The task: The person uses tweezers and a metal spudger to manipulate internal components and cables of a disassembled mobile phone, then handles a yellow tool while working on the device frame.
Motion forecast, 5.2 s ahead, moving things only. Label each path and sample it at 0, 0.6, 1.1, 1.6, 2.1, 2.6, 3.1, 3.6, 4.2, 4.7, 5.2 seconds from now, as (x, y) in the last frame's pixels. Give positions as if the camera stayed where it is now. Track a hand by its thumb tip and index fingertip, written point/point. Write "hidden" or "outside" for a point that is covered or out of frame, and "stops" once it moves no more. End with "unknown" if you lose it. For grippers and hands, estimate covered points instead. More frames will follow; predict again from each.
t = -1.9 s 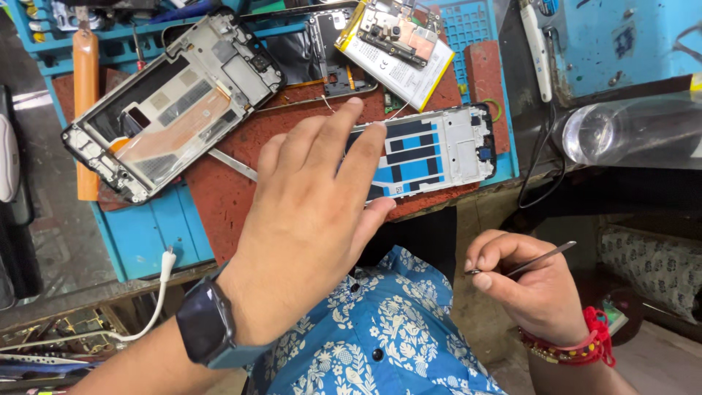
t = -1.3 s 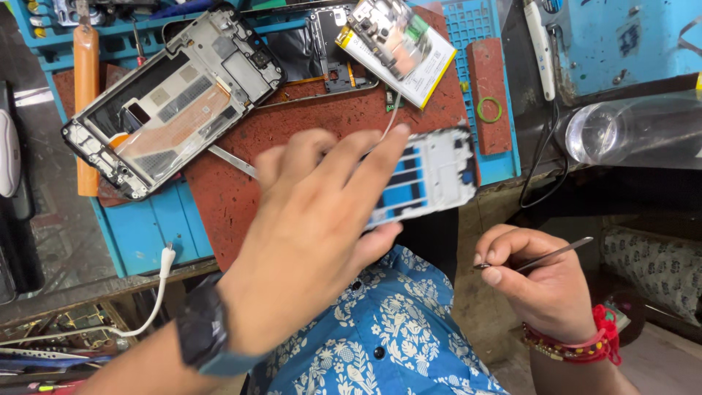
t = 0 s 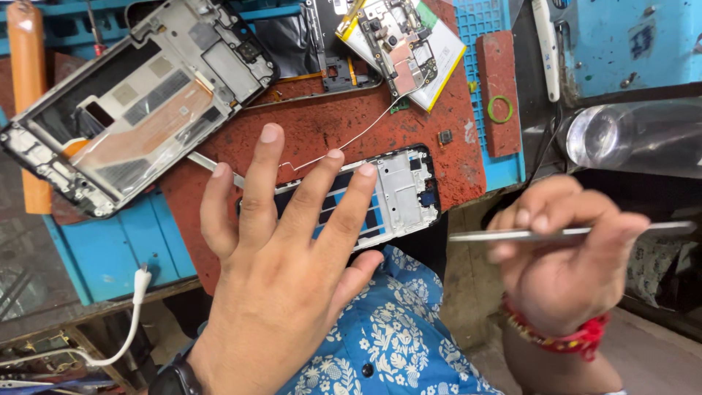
metal tweezers: (570, 232) (470, 283) (466, 282) (461, 279) (461, 279) (488, 276) (538, 225) (569, 264) (520, 185) (492, 154) (477, 231)
small blue film square: (427, 199) (427, 199) (427, 199) (427, 199) (429, 196) (459, 191) (516, 142) (516, 142) hidden hidden (514, 141)
small square earpiece speaker: (444, 137) (444, 137) (444, 137) (444, 137) (444, 137) (444, 137) (444, 137) (444, 137) (444, 137) (444, 141) (432, 200)
left hand: (378, 261)/(367, 174) (382, 258)/(369, 168) (381, 258)/(366, 164) (381, 257)/(365, 161) (379, 255)/(365, 160) (378, 256)/(363, 159) (379, 258)/(361, 162) (379, 259)/(359, 162) (381, 261)/(361, 166) (378, 256)/(361, 160) (379, 260)/(360, 160)
right hand: (620, 227)/(556, 220) (432, 252)/(464, 262) (430, 249)/(458, 260) (428, 243)/(455, 256) (430, 239)/(452, 257) (460, 231)/(484, 251) (515, 178)/(533, 202) (549, 212)/(545, 211) (487, 160)/(492, 146) (455, 150)/(457, 131) (446, 211)/(446, 191)

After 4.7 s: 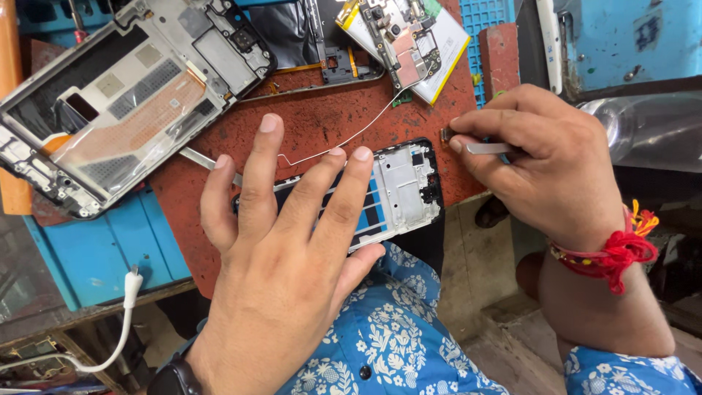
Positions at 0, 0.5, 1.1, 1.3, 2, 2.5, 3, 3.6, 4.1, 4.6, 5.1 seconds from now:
phone frame with blue film: (338, 202) (334, 201) (334, 202) (337, 200) (340, 199) (344, 198) (343, 200) (342, 202) (346, 197) (349, 194) (351, 193)
metal tweezers: (496, 148) (480, 227) (514, 209) (536, 180) (630, 191) (567, 222) (569, 211) (615, 189) (486, 288) (479, 282) (472, 277)
small blue film square: hidden (517, 135) (517, 135) (517, 135) (517, 135) (517, 135) (522, 133) (543, 137) (443, 202) (445, 196) (442, 193)
small square earpiece speaker: (446, 134) (435, 196) (466, 183) (479, 163) (474, 158) stops
left hand: (378, 254)/(362, 154) (379, 258)/(360, 154) (378, 261)/(364, 160) (379, 256)/(367, 162) (376, 270)/(362, 184) (378, 276)/(363, 192) (377, 279)/(363, 193) (380, 278)/(367, 194) (401, 270)/(401, 188) (415, 246)/(413, 204) (412, 235)/(421, 205)
right hand: (458, 144)/(460, 124) (447, 207)/(449, 186) (474, 188)/(479, 168) (490, 165)/(494, 144) (664, 199)/(611, 176) (539, 188)/(570, 202) (550, 180)/(578, 193) (620, 176)/(614, 189) (459, 267)/(490, 282) (445, 261)/(472, 272) (438, 253)/(464, 267)

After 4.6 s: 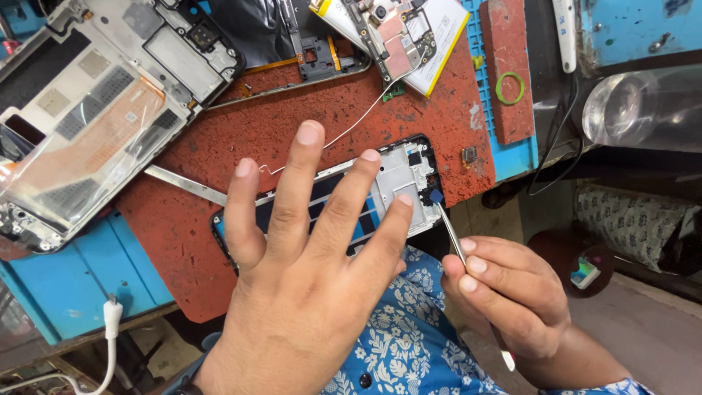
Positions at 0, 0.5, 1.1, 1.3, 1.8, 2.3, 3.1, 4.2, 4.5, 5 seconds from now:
metal tweezers: (476, 287) (468, 283) (469, 284) (466, 282) (464, 282) (466, 279) (498, 272) (505, 271) (502, 269) (507, 259)
left hand: (403, 257)/(398, 212) (398, 246)/(407, 212) (404, 240)/(413, 204) (404, 239)/(413, 203) (406, 237)/(415, 201) (408, 233)/(411, 200) (410, 233)/(414, 198) (408, 234)/(415, 193) stops
right hand: (440, 263)/(468, 278) (432, 256)/(458, 273) (437, 259)/(462, 275) (434, 257)/(457, 274) (433, 258)/(456, 273) (434, 255)/(455, 270) (457, 241)/(491, 254) (466, 243)/(497, 246) (462, 238)/(496, 240) (469, 235)/(500, 235)

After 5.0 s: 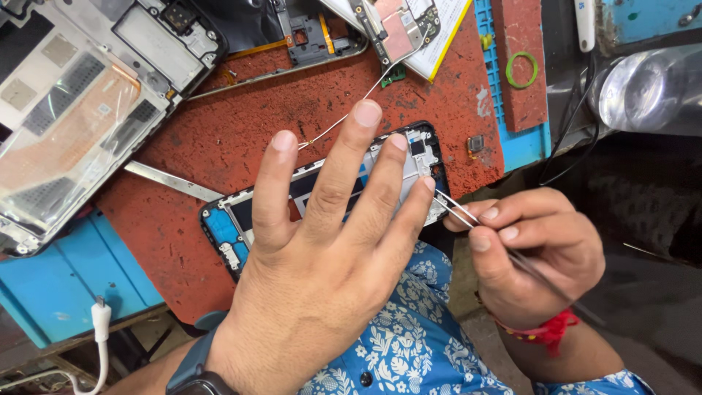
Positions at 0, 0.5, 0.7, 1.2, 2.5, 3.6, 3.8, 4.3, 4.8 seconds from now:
metal tweezers: (516, 257) (516, 255) (512, 258) (503, 265) (515, 263) (520, 263) (506, 273) (517, 261) (542, 233)
right hand: (475, 230)/(508, 231) (477, 229)/(514, 226) (474, 235)/(508, 234) (464, 237)/(496, 241) (469, 230)/(503, 236) (469, 228)/(503, 236) (461, 227)/(493, 241) (474, 227)/(508, 234) (492, 218)/(556, 180)

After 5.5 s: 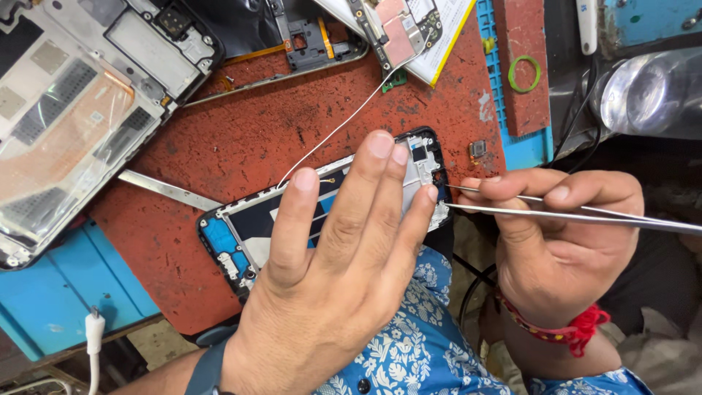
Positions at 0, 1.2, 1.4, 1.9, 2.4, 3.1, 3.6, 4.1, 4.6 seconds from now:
phone frame with blue film: (324, 210) (323, 211) (321, 211) (324, 210) (324, 211) (325, 213) (342, 226) (331, 227) (331, 227)
metal tweezers: (581, 215) (571, 184) (569, 176) (567, 225) (568, 231) hidden hidden hidden hidden
left hand: (403, 242)/(417, 182) (401, 240)/(418, 183) (403, 238)/(418, 183) (403, 240)/(417, 180) (404, 241)/(418, 181) (396, 247)/(421, 187) (379, 268)/(420, 214) (373, 328)/(376, 273) outside
right hand: (506, 197)/(564, 190) (504, 185)/(563, 161) (505, 183)/(557, 156) (496, 205)/(565, 198) (492, 200)/(562, 199) (601, 122)/(618, 84) (602, 79)/(611, 43) (520, 169)/(526, 147) (500, 221)/(512, 212)

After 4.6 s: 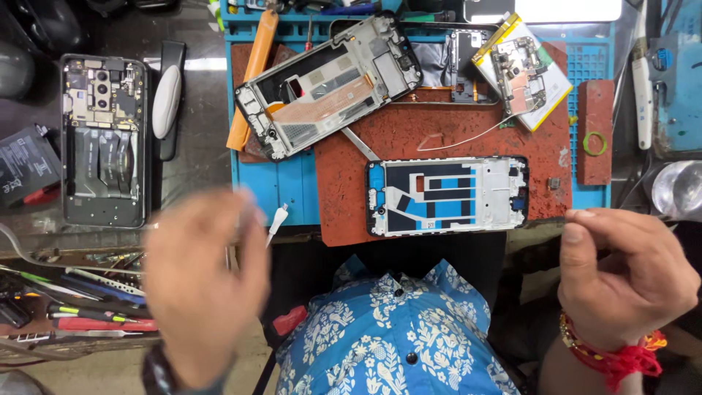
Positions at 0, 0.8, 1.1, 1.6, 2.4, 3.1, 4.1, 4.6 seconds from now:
orange utility knife: (253, 77) (201, 83) (187, 144) (527, 325) (669, 272) (607, 300) (619, 290) (603, 292)
left hand: (256, 217)/(247, 198) (179, 152)/(166, 136) (264, 245)/(261, 226) (501, 345)/(510, 318) (509, 222)/(525, 196) (510, 224)/(521, 198) stops
right hand: (576, 224)/(587, 219) (594, 228)/(609, 230) (602, 254)/(633, 257) (529, 335)/(540, 306) (586, 234)/(614, 223) (540, 234)/(566, 238) (541, 234)/(567, 236) (536, 236)/(563, 241)

